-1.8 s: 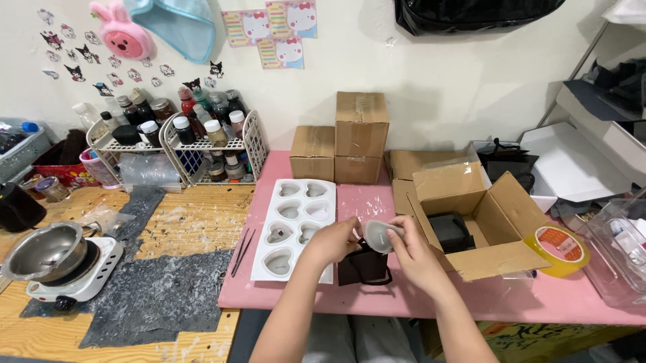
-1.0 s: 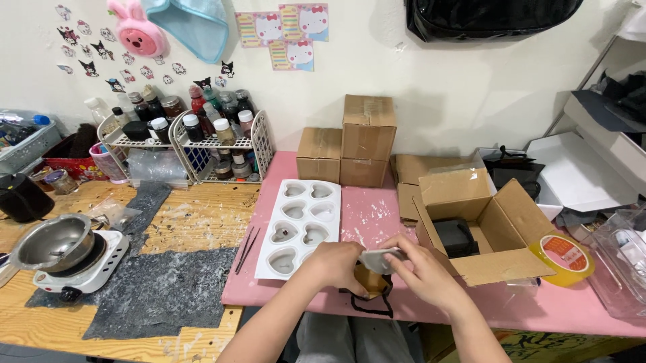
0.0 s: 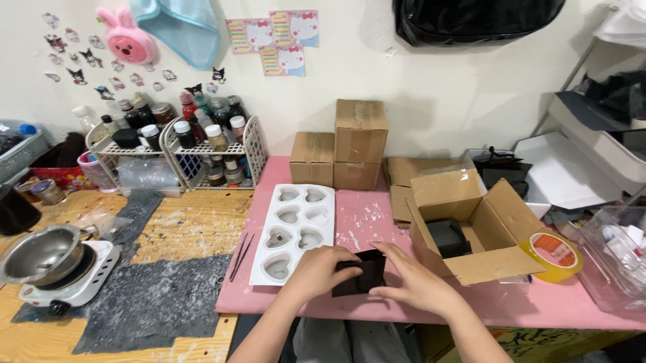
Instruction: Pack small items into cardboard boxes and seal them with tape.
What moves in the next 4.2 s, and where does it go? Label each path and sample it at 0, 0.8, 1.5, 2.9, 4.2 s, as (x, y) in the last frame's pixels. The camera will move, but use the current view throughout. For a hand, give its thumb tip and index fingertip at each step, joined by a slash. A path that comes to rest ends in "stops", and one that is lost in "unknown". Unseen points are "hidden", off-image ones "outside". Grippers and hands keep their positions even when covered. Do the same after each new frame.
small black gift bag: (361, 274) (463, 226) (402, 250) hidden hidden
small brown cardboard box: (470, 230) (470, 234) (418, 243) (408, 250) (411, 266)
scrap of used clear tape: hidden hidden hidden (429, 267) (411, 247)
left hand: (358, 273)/(357, 264) (448, 251)/(422, 255) (378, 253)/(371, 261) (390, 228)/(372, 196) (394, 255)/(396, 243)
right hand: (374, 290)/(373, 245) (472, 218)/(473, 199) (474, 227)/(470, 199) (429, 282)/(442, 248) (416, 241)/(418, 235)

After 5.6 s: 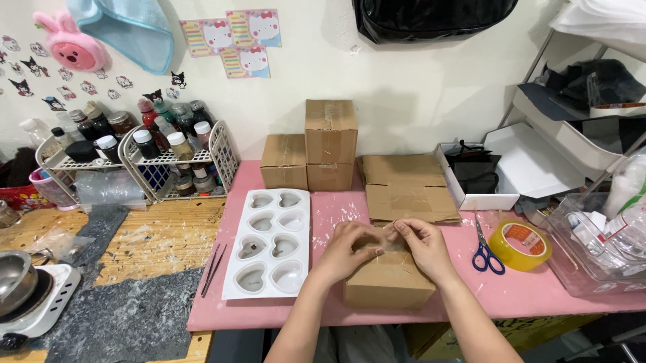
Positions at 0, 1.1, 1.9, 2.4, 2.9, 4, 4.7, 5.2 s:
small brown cardboard box: (390, 270) (386, 262) (386, 257) (388, 260) (395, 256) (393, 258) stops
scrap of used clear tape: (391, 235) (451, 246) (430, 254) (432, 262) (459, 256) (398, 297) (498, 228) hidden
left hand: (380, 254)/(375, 238) (380, 302)/(378, 301) (366, 254)/(364, 236) (371, 254)/(376, 234) (400, 260)/(396, 241) (391, 310)/(397, 285) (390, 304)/(390, 274) (371, 250)/(353, 211)
right hand: (399, 225)/(391, 228) (463, 225)/(460, 221) (419, 253)/(414, 238) (423, 258)/(420, 241) (455, 251)/(468, 233) (412, 304)/(409, 296) (512, 240)/(506, 236) (437, 239)/(438, 213)

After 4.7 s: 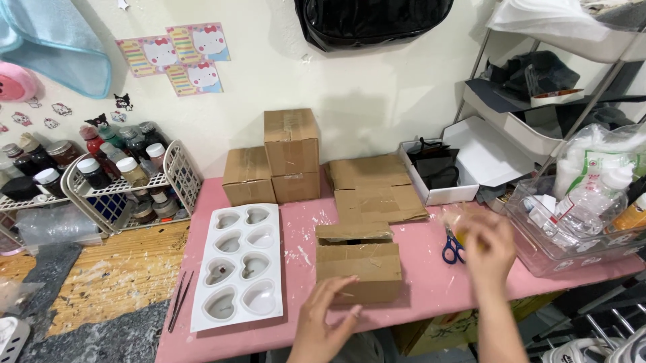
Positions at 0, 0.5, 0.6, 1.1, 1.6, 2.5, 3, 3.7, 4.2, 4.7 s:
small brown cardboard box: (357, 264) (354, 263) (353, 260) (356, 261) (352, 259) (350, 260) (347, 260) (353, 258) (352, 255) (346, 257)
left hand: (358, 309)/(354, 279) (336, 257)/(314, 220) (338, 258)/(324, 223) (340, 258)/(340, 239) (350, 272)/(339, 246) (346, 268)/(340, 251) (337, 258)/(330, 256) (341, 249)/(313, 216) (311, 234)/(306, 213) (318, 253)/(321, 240)
right hand: (470, 229)/(464, 226) (400, 237)/(399, 211) (379, 263)/(377, 221) (376, 248)/(367, 238) (374, 264)/(365, 247) (367, 259)/(359, 247) (376, 255)/(373, 247) (364, 248)/(367, 218) (386, 245)/(375, 210) (356, 310)/(365, 251)

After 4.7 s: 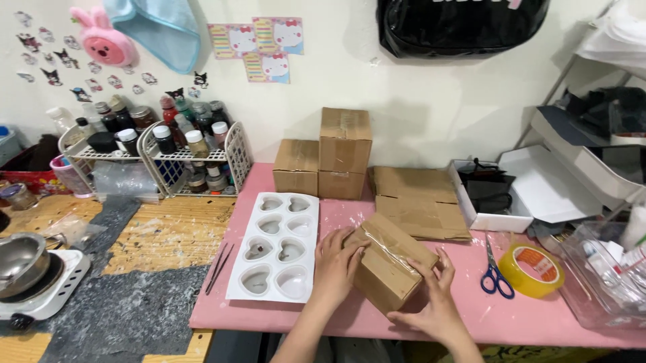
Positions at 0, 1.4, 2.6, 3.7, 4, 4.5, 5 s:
small brown cardboard box: (390, 262) (285, 143) (294, 125) stops
foldable cardboard box with old tape: (419, 203) (419, 203) (414, 205) (438, 164) (449, 164) (410, 203) (404, 205)
left hand: (362, 253)/(366, 241) (281, 163)/(264, 141) (384, 263)/(377, 249) (406, 259)/(396, 238) (412, 256)/(400, 233) (381, 207)/(384, 212) (373, 216)/(384, 220)
right hand: (389, 317)/(409, 261) (347, 164)/(389, 154) (411, 240)/(413, 224) (465, 202)/(469, 193) (451, 203)/(455, 208) (462, 213)/(469, 204) (467, 211)/(465, 201)

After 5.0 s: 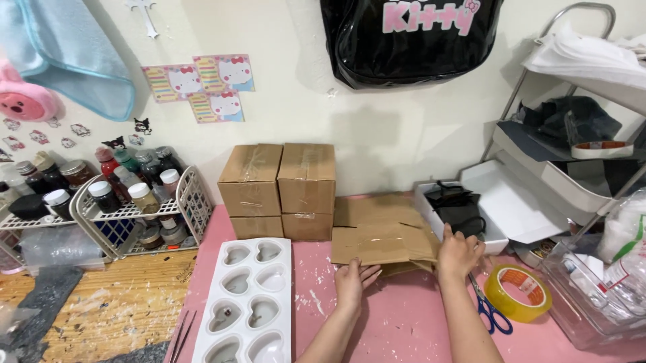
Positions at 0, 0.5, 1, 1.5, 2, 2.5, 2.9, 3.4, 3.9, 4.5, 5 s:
foldable cardboard box with old tape: (386, 239) (403, 258) (292, 202) (190, 210) (179, 217) (174, 224) (279, 174) (391, 235) (397, 272) (399, 301) (421, 301)
left hand: (354, 259)/(367, 260) (342, 268)/(353, 271) (247, 284)/(256, 252) (223, 295)/(227, 268) (217, 299)/(223, 274) (216, 301)/(225, 277) (268, 266)/(282, 252) (317, 245)/(317, 229) (324, 251)/(313, 227) (330, 272)/(334, 225) (314, 269)/(329, 225)
right hand: (451, 236)/(447, 225) (427, 229)/(429, 221) (354, 207)/(356, 197) (318, 208)/(335, 191) (315, 217)/(348, 195) (292, 231)/(281, 218) (370, 223)/(367, 192) (459, 248)/(474, 220) (447, 288)/(471, 263) (440, 331)/(466, 299) (458, 335)/(481, 317)

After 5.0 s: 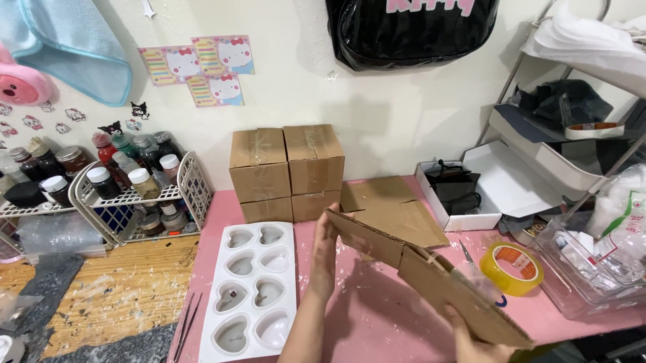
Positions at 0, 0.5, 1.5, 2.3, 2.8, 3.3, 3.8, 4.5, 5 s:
foldable cardboard box with old tape: (422, 274) (406, 287) (401, 262) (401, 283) (397, 275) (392, 305) (385, 328) (379, 321) (377, 322)
left hand: (322, 243)/(333, 204) (381, 300)/(340, 212) (381, 303)/(350, 284) (378, 272)/(373, 266) (381, 281)/(378, 267) (369, 293)/(352, 264) (350, 309)/(355, 296) (337, 302)/(340, 275) (334, 298)/(345, 290)
right hand: (452, 308)/(473, 292) (439, 340)/(446, 302) (437, 208)/(436, 207) (439, 278)/(432, 262) (438, 262)/(428, 256) (423, 303)/(421, 296) (410, 325)/(413, 298) (402, 310)/(415, 293) (400, 311)/(414, 283)

